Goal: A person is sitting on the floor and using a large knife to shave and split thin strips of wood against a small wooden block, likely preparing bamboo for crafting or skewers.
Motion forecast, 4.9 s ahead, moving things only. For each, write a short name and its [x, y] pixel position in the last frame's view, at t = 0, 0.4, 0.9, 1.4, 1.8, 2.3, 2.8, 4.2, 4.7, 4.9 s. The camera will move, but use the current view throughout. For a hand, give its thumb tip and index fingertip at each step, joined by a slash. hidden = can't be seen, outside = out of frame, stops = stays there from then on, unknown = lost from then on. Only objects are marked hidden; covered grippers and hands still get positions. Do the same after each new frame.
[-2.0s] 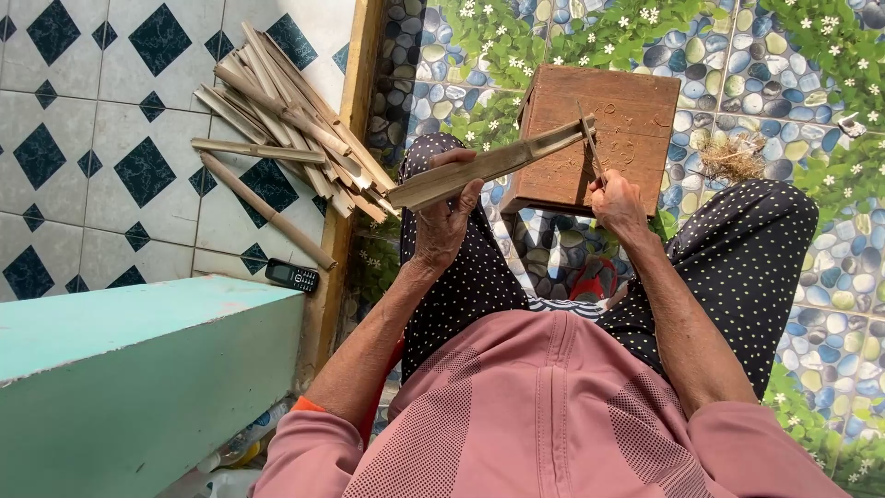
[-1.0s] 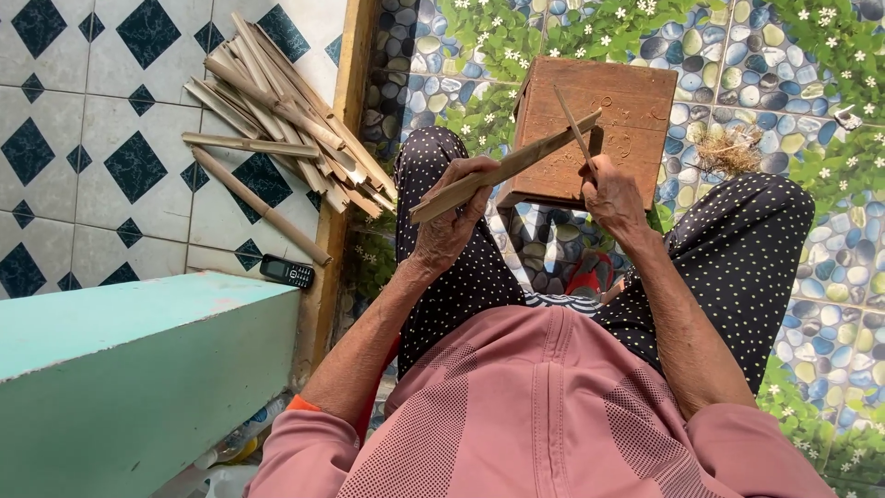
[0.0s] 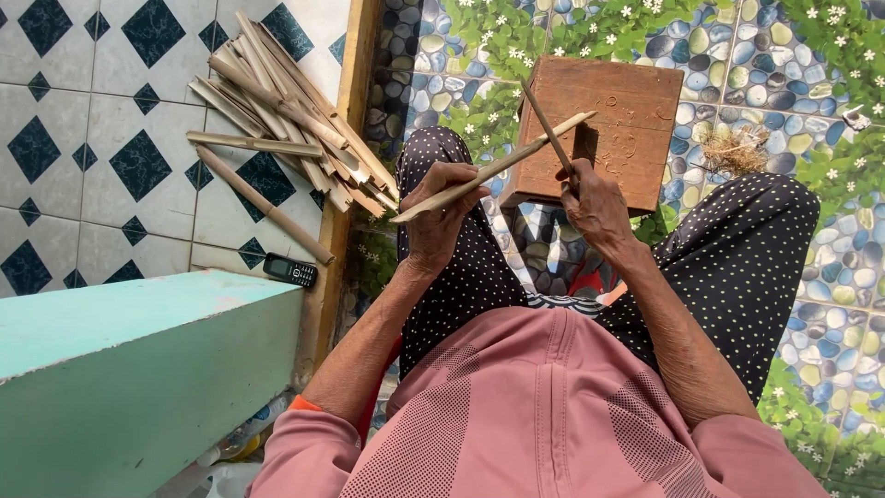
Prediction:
large knife with wooden handle: [567, 163] [594, 163] [603, 173] [625, 189] [610, 211] [619, 209] [615, 202] [621, 196] stops
left hand: [492, 190]/[476, 182] [486, 183]/[476, 179] [473, 178]/[471, 170] [468, 174]/[467, 147] [493, 187]/[483, 159] [490, 190]/[478, 165] stops
right hand: [569, 184]/[561, 176] [598, 185]/[591, 180] [596, 187]/[589, 182] [603, 184]/[618, 172] [588, 195]/[590, 200] [600, 201]/[599, 189] [597, 198]/[597, 187] [607, 187]/[613, 179] stops

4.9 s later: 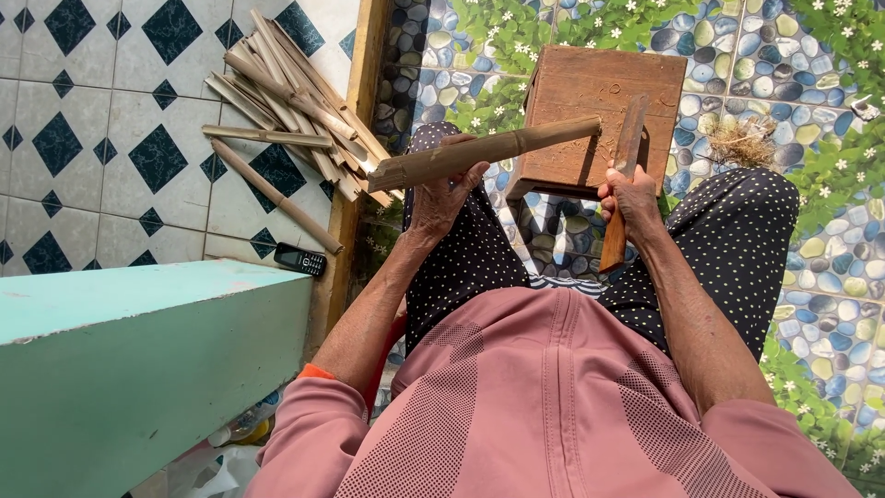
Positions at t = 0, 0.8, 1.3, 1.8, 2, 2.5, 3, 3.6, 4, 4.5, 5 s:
split bamboo strip: [487, 148] [486, 149] [489, 147] [487, 149] [494, 153] [482, 152] [489, 151] [488, 149] [500, 135] [515, 134] [517, 134]
large knife with wooden handle: [622, 178] [686, 165] [675, 167] [671, 165] [677, 145] [614, 173] [586, 184] [575, 183] [592, 178] [602, 176] [612, 171]
left hand: [492, 164]/[480, 141] [485, 160]/[472, 140] [487, 159]/[473, 139] [490, 159]/[484, 138] [492, 165]/[492, 144] [478, 154]/[473, 140] [481, 153]/[475, 140] [481, 151]/[475, 137] [480, 137]/[481, 120] [483, 145]/[479, 128] [464, 158]/[461, 143]
right hand: [608, 170]/[614, 163] [664, 166]/[677, 158] [648, 169]/[667, 161] [642, 173]/[656, 171] [664, 143]/[666, 155] [610, 158]/[611, 162] [579, 169]/[582, 171] [566, 168]/[564, 174] [588, 163]/[585, 168] [598, 163]/[597, 169] [606, 157]/[606, 163]

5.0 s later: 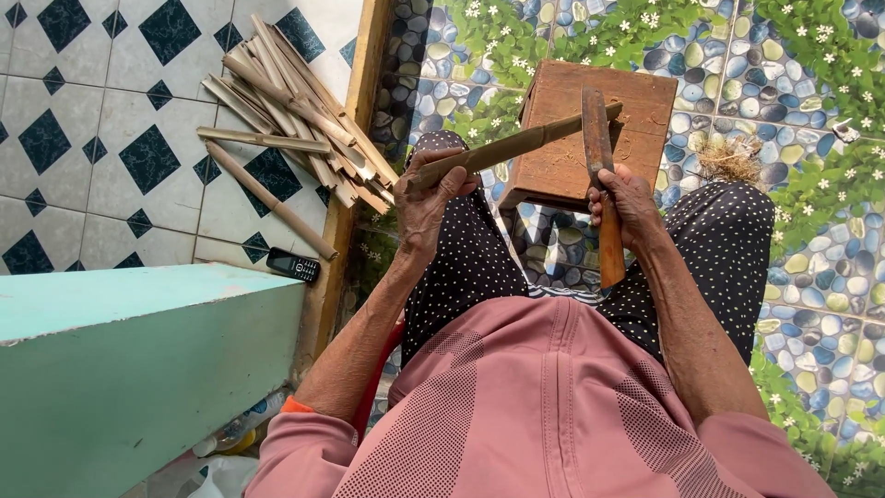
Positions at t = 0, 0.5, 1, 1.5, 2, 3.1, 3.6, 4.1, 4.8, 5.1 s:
split bamboo strip: [514, 144] [518, 147] [519, 145] [528, 161] [532, 165] [533, 162] stops
large knife with wooden handle: [603, 183] [593, 180] [563, 186] [571, 171] [572, 175] [573, 166] [563, 172] stops
left hand: [461, 166]/[459, 151] [467, 172]/[463, 155] [466, 171]/[462, 155] [502, 187]/[503, 169] [507, 193]/[511, 178] [523, 203]/[506, 179] [522, 202]/[505, 179] [523, 196]/[503, 176] [519, 189]/[496, 169] [518, 187]/[494, 170]
right hand: [598, 169]/[598, 175] [588, 167]/[587, 171] [557, 174]/[556, 179] [573, 184]/[567, 154] [578, 195]/[571, 161] [581, 192]/[576, 165] [570, 196]/[562, 167] [574, 191]/[562, 163] stops

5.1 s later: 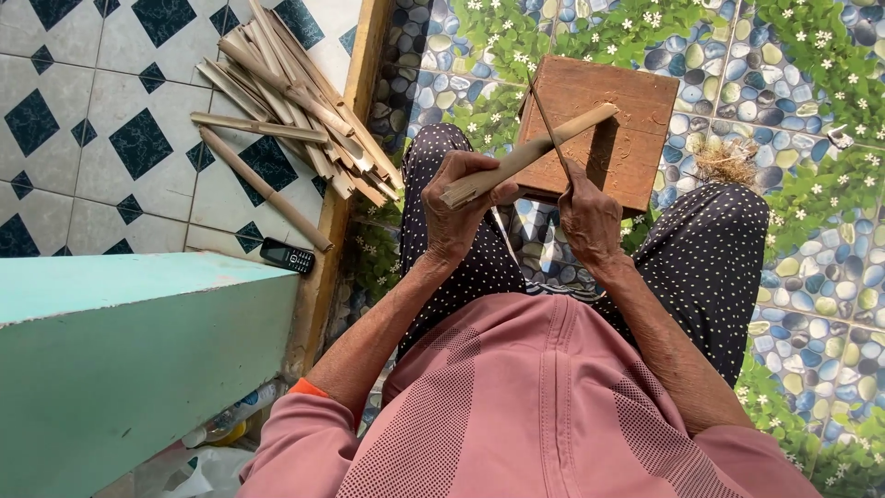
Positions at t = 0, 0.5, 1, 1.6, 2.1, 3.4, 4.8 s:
split bamboo strip: [531, 152] [524, 154] [522, 154] [522, 154] [519, 155] [524, 152] [507, 144]
large knife with wooden handle: [564, 163] [576, 164] [603, 156] [616, 152] [623, 165] [608, 160] [609, 159]
left hand: [519, 183]/[495, 165] [502, 178]/[488, 169] [499, 175]/[487, 168] [501, 177]/[488, 168] [494, 173]/[484, 168] [502, 173]/[492, 165] [466, 152]/[471, 155]
right hand: [575, 187]/[565, 158] [581, 194]/[579, 164] [604, 178]/[603, 161] [616, 174]/[614, 162] [611, 159]/[613, 157] [603, 167]/[604, 163] [609, 179]/[614, 171]

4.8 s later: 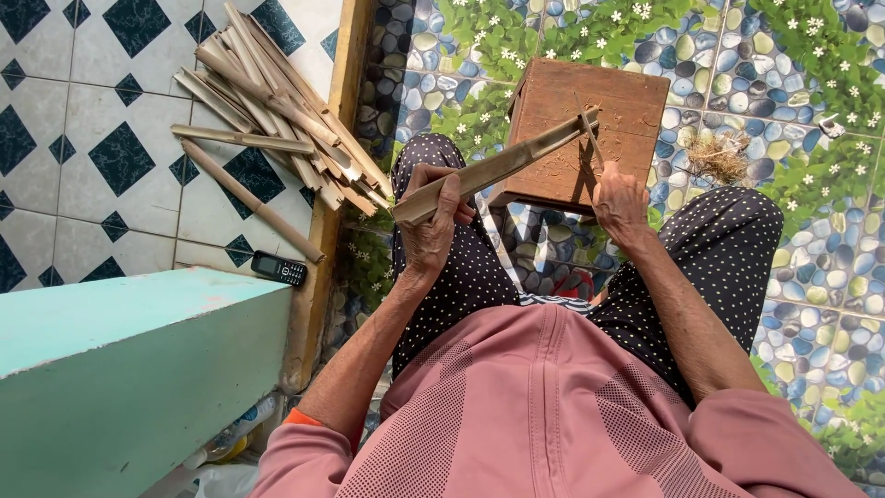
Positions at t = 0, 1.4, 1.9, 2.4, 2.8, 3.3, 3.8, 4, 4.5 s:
split bamboo strip: [496, 166] [484, 163] [499, 162] [498, 159] [530, 166] [538, 175] [539, 147] [556, 137] [555, 138]
large knife with wooden handle: [602, 163] [589, 161] [588, 160] [575, 164] [586, 152] [590, 167] [581, 161] [596, 151] [619, 152]
left hand: [455, 176]/[460, 178] [434, 162]/[441, 162] [452, 164]/[455, 159] [449, 163]/[454, 160] [475, 172]/[479, 170] [474, 187]/[482, 176] [554, 331]/[567, 299] [555, 332]/[567, 301] [546, 365]/[550, 358]
right hand: [602, 184]/[607, 175] [581, 174]/[592, 169] [580, 182]/[594, 135] [570, 176]/[577, 144] [565, 174]/[587, 140] [570, 177]/[589, 154] [576, 170]/[581, 170] [590, 161]/[588, 156] [608, 169]/[621, 147]

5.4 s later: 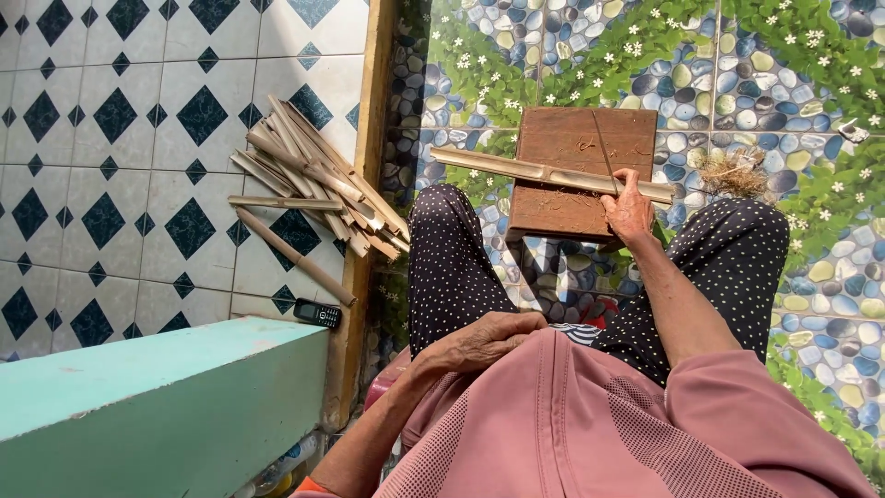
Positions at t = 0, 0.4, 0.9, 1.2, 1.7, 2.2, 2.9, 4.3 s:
split bamboo strip: [552, 176] [551, 176] [548, 177] [547, 180] [521, 178] [513, 119] [467, 140] [495, 194]
large knife with wooden handle: [614, 183] [615, 186] [612, 205] [615, 211] [609, 226] [685, 172] [624, 201] [554, 217]
left hand: [535, 338]/[545, 347] [546, 342]/[566, 345] [550, 277]/[550, 260] [564, 219]/[571, 186] [561, 209]/[565, 197] [508, 125]/[513, 122] [483, 141]/[480, 143] [467, 202]/[470, 189]
right hand: [605, 198]/[614, 177] [604, 200]/[615, 179] [598, 204]/[612, 193] [602, 211]/[606, 208] [595, 223]/[601, 219] [666, 173]/[662, 163] [614, 196]/[607, 192] [559, 235]/[552, 203]

